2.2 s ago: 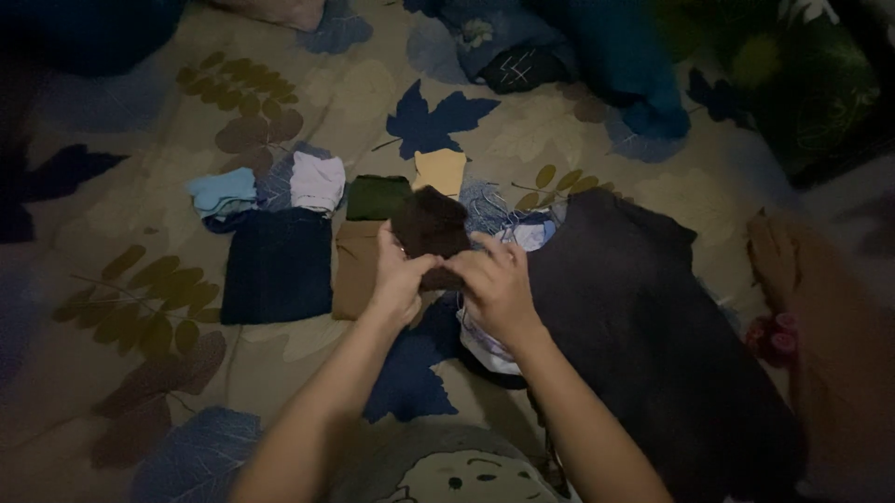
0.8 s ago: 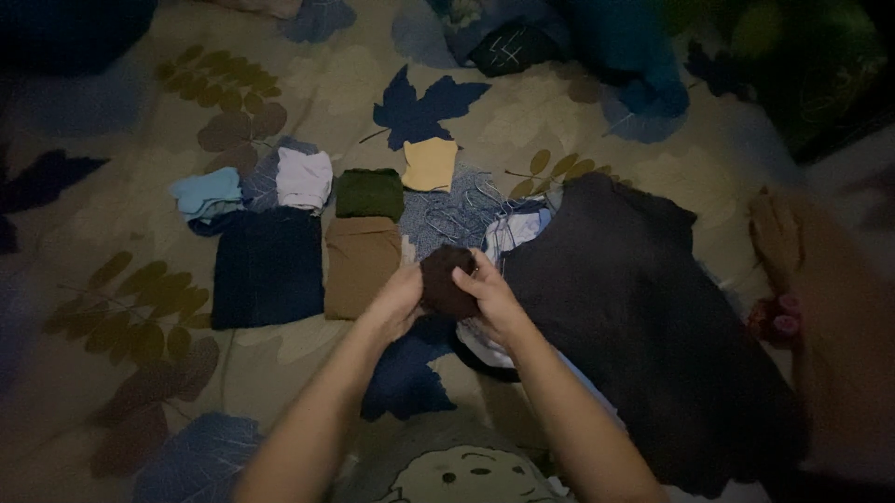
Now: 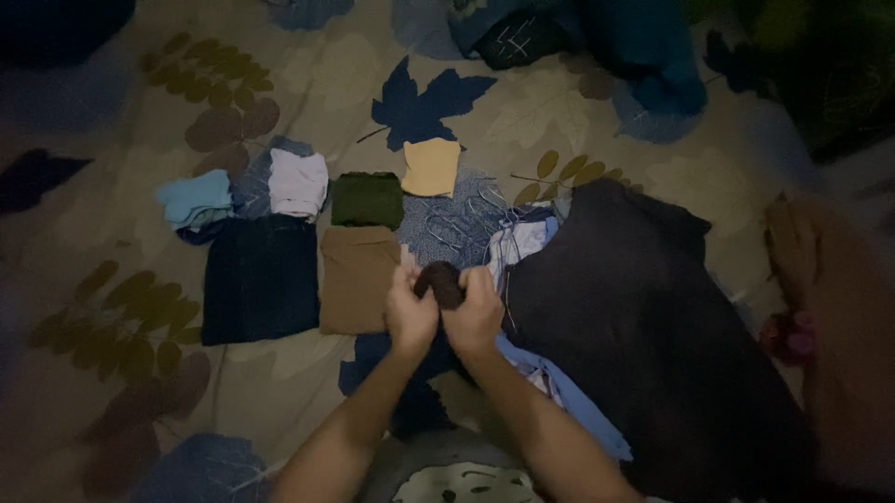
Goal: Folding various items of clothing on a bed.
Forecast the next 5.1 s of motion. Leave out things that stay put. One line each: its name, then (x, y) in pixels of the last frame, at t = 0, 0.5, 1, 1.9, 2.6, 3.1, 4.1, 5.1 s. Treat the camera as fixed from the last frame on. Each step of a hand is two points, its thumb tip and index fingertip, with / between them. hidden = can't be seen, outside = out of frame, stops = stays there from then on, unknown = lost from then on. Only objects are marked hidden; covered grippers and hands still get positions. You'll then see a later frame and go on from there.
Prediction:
dark brown socks: (442, 284) (449, 246) (445, 199) (500, 169) (484, 162) stops
thin wire hanger: hidden hidden hidden hidden hidden (617, 284) (688, 385) (309, 284)
black T-shirt with lettering: (646, 335) (646, 335) (646, 335) (646, 335) (646, 335) (702, 367) (689, 351) (689, 351)
left hand: (431, 282)/(422, 272) (460, 260)/(445, 253) (426, 219)/(446, 218) (480, 196)/(481, 180) (520, 271)/(513, 255) (604, 350)/(596, 327) (641, 281)/(614, 243) (344, 298)/(347, 290)
right hand: (444, 283)/(465, 283) (458, 244)/(465, 244) (441, 218)/(443, 200) (503, 170)/(523, 161) (536, 224)/(544, 230) (620, 265)/(609, 275) (675, 370)/(661, 357) (338, 367)/(331, 338)

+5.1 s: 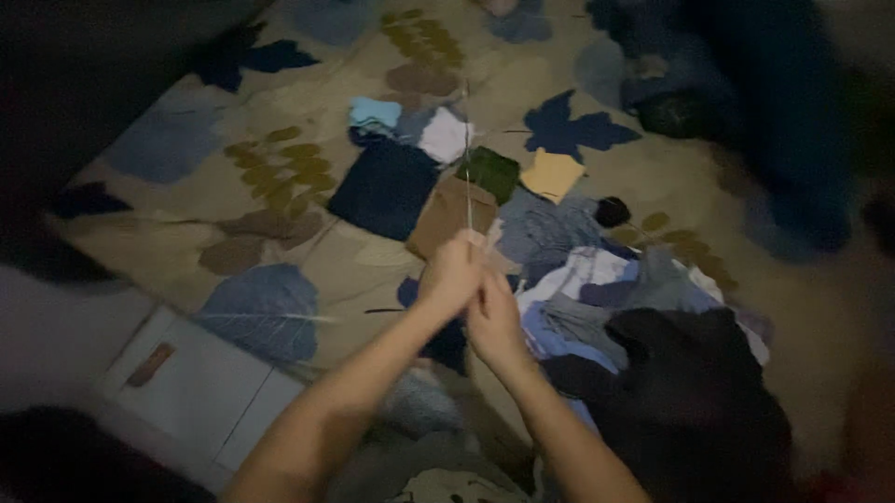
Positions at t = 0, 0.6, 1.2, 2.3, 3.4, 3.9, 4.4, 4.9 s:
thin wire hanger: (470, 224) (242, 242) (179, 208) (212, 186) hidden hidden hidden hidden
black T-shirt with lettering: (692, 405) (692, 405) hidden hidden (636, 407) (647, 402) (505, 264) (400, 216)
left hand: (481, 246)/(481, 245) (187, 269)/(199, 284) (115, 182)/(120, 179) (178, 158)/(184, 154) (491, 328)/(512, 319) (556, 343)/(578, 338) (435, 120)/(434, 115) (318, 93)/(330, 100)
right hand: (468, 280)/(469, 262) (285, 226)/(306, 204) (228, 202)/(225, 189) (262, 187)/(265, 172) (527, 352)/(552, 356) (553, 393)/(586, 387) (570, 373)/(584, 376) (450, 210)/(450, 195)

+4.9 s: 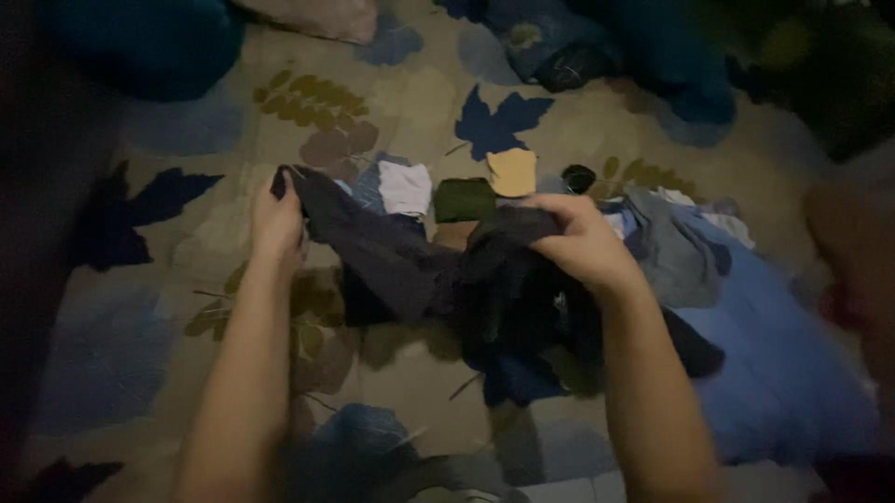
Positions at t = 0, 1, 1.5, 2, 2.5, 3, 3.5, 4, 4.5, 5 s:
black T-shirt with lettering: (468, 272) (425, 258) (429, 273) (440, 280) (451, 293) (435, 257) (434, 262) (458, 259) (431, 259) (432, 259)
left hand: (290, 174)/(301, 174) (241, 335)/(254, 322) (436, 393)/(429, 346) (365, 439)/(369, 393) (338, 404)/(351, 390) (297, 285)/(289, 300) (444, 294)/(452, 283) (467, 293)/(462, 298) (395, 277)/(393, 271) (306, 357)/(294, 348)
right hand: (529, 244)/(519, 226) (539, 341)/(532, 327) (534, 339)/(537, 323) (630, 378)/(623, 369) (633, 342)/(638, 342) (595, 312)/(617, 291) (623, 317)/(641, 328) (654, 333)/(669, 316) (440, 278)/(444, 268) (343, 258)/(356, 250)

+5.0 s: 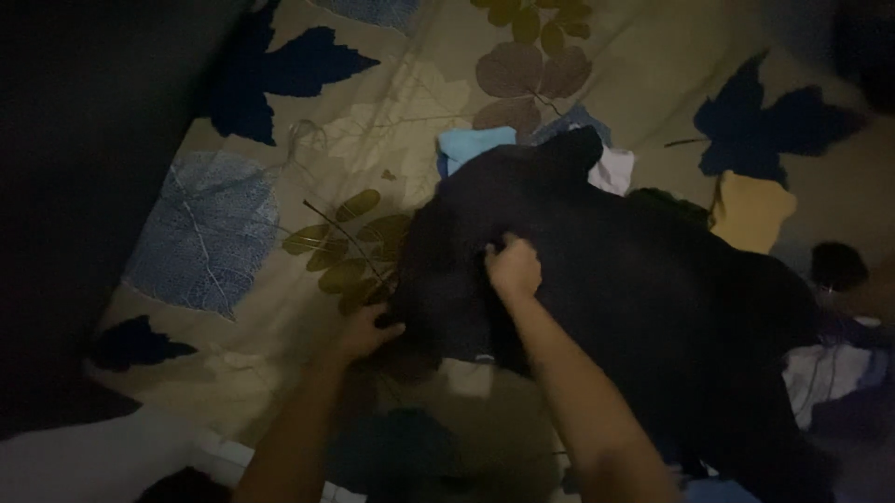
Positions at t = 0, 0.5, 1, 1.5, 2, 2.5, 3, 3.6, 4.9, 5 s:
black T-shirt with lettering: (594, 293) (583, 285) (593, 300) (603, 298) (610, 296) (614, 284) (611, 318) (612, 337) (609, 337) (605, 342)
left hand: (405, 332)/(393, 306) (432, 291)/(407, 268) (424, 299)/(417, 290) (424, 304)/(431, 277) (472, 213)/(465, 193) (505, 157)/(498, 138) (427, 293)/(443, 281) (578, 297)/(592, 284) (617, 302)/(612, 279) (612, 305)/(601, 291)
right hand: (489, 247)/(506, 238) (481, 258)/(522, 230) (545, 319)/(544, 315) (514, 337)/(528, 312) (608, 251)/(614, 229) (586, 194)/(591, 176) (604, 312)/(595, 286) (665, 315)/(655, 290) (784, 351)/(788, 351) (759, 364)/(782, 376)

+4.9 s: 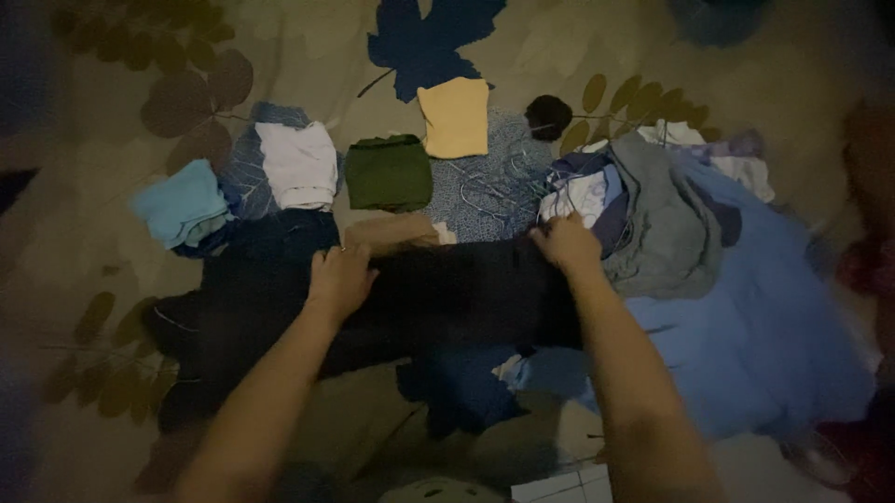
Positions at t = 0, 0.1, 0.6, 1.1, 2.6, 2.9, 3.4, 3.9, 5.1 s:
black T-shirt with lettering: (385, 305) (386, 310) (398, 299) (384, 304) (354, 320) (350, 325) (392, 305) (387, 304) (268, 353)
left hand: (373, 271)/(360, 251) (369, 276)/(358, 267) (380, 269)/(386, 238) (371, 300)/(372, 278) (180, 318)/(184, 299) (152, 315)/(145, 306) (363, 336)/(365, 304) (408, 336)/(394, 313) (125, 337)/(187, 322)
right hand: (534, 228)/(543, 223) (525, 249)/(552, 245) (615, 234)/(623, 235) (544, 261)/(560, 245) (230, 365)/(222, 326) (241, 365)/(244, 322) (413, 324)/(433, 290) (579, 269)/(624, 261) (183, 422)/(149, 387)

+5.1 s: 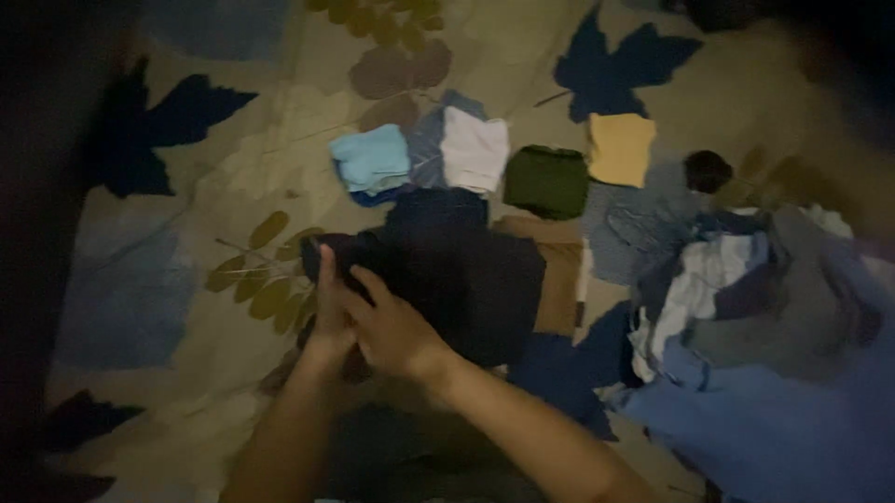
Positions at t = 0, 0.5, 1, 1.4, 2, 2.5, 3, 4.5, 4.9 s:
black T-shirt with lettering: (434, 296) (398, 292) (389, 288) (382, 296) (373, 291) (394, 292) (338, 311) (419, 296) (425, 304)
left hand: (318, 247)/(371, 249) (357, 273)/(331, 276) (275, 228)/(269, 225) (322, 304)/(302, 304) (334, 305)/(323, 274) (353, 292)/(351, 279) (280, 243)/(341, 246) (363, 272)/(360, 286) (368, 341)/(360, 343)
right hand: (358, 333)/(340, 293) (463, 269)/(468, 248) (422, 273)/(424, 243) (358, 252)/(372, 224) (330, 293)/(323, 258) (488, 272)/(519, 258) (332, 399)/(303, 340) (462, 281)/(489, 264) (472, 362)/(490, 336)

